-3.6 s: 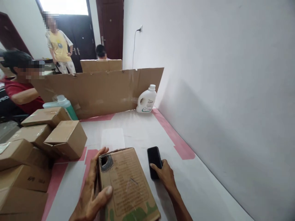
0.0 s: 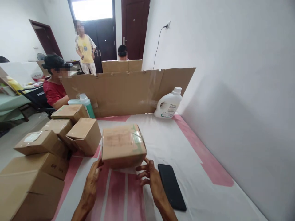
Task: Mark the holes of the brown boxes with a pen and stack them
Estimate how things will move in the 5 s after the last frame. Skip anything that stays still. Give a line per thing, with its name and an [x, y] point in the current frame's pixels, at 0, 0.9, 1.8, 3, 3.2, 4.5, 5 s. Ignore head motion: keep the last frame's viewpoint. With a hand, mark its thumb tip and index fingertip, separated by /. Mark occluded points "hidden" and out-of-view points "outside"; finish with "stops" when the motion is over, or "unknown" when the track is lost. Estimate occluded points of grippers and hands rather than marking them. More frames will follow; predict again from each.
brown box with green print: [124, 145] [156, 124] [187, 113] [181, 116] stops
taped brown box with corner hole: [85, 136] [85, 136] [85, 136] [105, 158] [106, 158] [122, 184] [121, 186]
left hand: [96, 168]/[100, 156] [138, 142]/[135, 134] [158, 136]/[152, 129] [94, 167]/[91, 155] [100, 181]/[95, 164] [123, 162]/[124, 156] [121, 163]/[121, 160]
right hand: [151, 160]/[140, 155] [158, 142]/[157, 135] [174, 129]/[176, 129] unknown

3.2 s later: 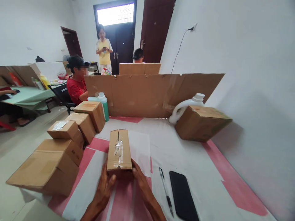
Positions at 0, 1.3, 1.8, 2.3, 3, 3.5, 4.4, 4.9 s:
taped brown box with corner hole: [119, 153] [138, 178] [138, 180] [137, 178] [133, 176] [134, 177] [138, 180] [136, 182]
black smartphone: [183, 196] [183, 196] [183, 196] [183, 196] [183, 196] [182, 194] [179, 190] [173, 184]
pen with black grip: [166, 191] [166, 191] [166, 191] [162, 181] [176, 174] [180, 175] [165, 186] [165, 186]
left hand: [113, 173]/[108, 157] [138, 158]/[139, 154] [136, 159]/[136, 156] [132, 150]/[135, 152] [129, 147]/[134, 149] [130, 149]/[135, 150] [132, 150]/[134, 149] [131, 152]/[134, 151]
right hand: [134, 168]/[130, 159] [149, 161]/[144, 156] [143, 162]/[139, 164] [166, 193]/[166, 192] [152, 162]/[150, 159] [159, 168]/[154, 169] [175, 196]/[190, 200] [175, 195]/[177, 193]

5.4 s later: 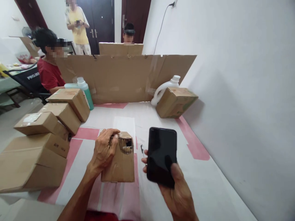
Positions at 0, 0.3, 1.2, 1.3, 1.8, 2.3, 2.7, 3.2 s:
taped brown box with corner hole: [119, 158] [110, 162] [115, 160] [115, 159] [116, 157] [125, 148] [121, 138] [115, 137]
black smartphone: [162, 157] [127, 178] [129, 175] [130, 174] [133, 173] [155, 151] [158, 156] [158, 157]
left hand: [116, 135]/[120, 134] [115, 137]/[120, 135] [115, 137]/[120, 136] [115, 137]/[121, 136] [115, 135]/[119, 135] [116, 126]/[119, 126] [117, 118]/[119, 120] [101, 123]/[107, 122]
right hand: [169, 158]/[155, 151] [137, 163]/[114, 170] [140, 161]/[113, 175] [141, 162]/[114, 172] [145, 162]/[119, 166] [161, 147]/[153, 148] [161, 152]/[160, 152] [137, 154]/[140, 143]

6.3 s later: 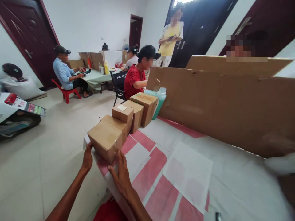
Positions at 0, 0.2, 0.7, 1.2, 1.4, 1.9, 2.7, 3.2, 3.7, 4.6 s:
brown box with black-marked hole: [105, 141] [123, 154] [180, 174] [204, 193] [217, 214] outside outside [196, 207] [207, 217] outside
right hand: [111, 166]/[119, 151] [132, 167]/[132, 157] [219, 205]/[192, 186] outside [246, 218]/[252, 209] [231, 205]/[239, 202] [231, 207]/[242, 210] outside outside outside

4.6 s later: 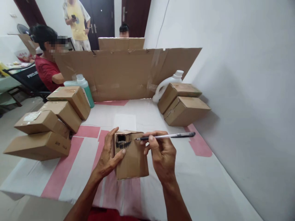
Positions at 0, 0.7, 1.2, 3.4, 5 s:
brown box with black-marked hole: [131, 156] [125, 155] [126, 155] [117, 146] [128, 137]
black smartphone: hidden [156, 148] [153, 146] [138, 167] [160, 155]
pen with black grip: [165, 136] [140, 155] stops
left hand: [124, 148]/[117, 129] [123, 146]/[117, 127] [124, 147]/[117, 128] [122, 147]/[116, 128] [113, 130]/[119, 129]
right hand: [150, 133]/[149, 135] [152, 156]/[157, 154] [149, 154]/[159, 150] [151, 160]/[128, 159] [139, 156]/[142, 145]

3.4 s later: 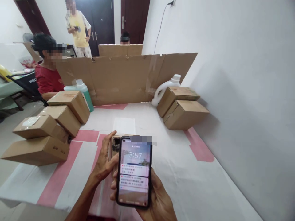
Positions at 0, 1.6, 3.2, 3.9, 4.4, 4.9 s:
brown box with black-marked hole: [116, 150] [127, 142] [195, 132] stops
narrow brown box: [37, 151] [37, 151] [37, 151] [37, 151] [96, 147] [114, 139]
black smartphone: [135, 173] [160, 160] stops
left hand: [119, 152]/[114, 132] [112, 135]/[118, 134] [168, 138]/[166, 131] outside/[1, 164] [91, 185]/[84, 169] [108, 150]/[100, 129]
right hand: [148, 166]/[124, 164] [137, 161]/[140, 149] [203, 152]/[191, 148] [73, 163]/[72, 163] [105, 144]/[105, 145] [129, 148]/[127, 141]

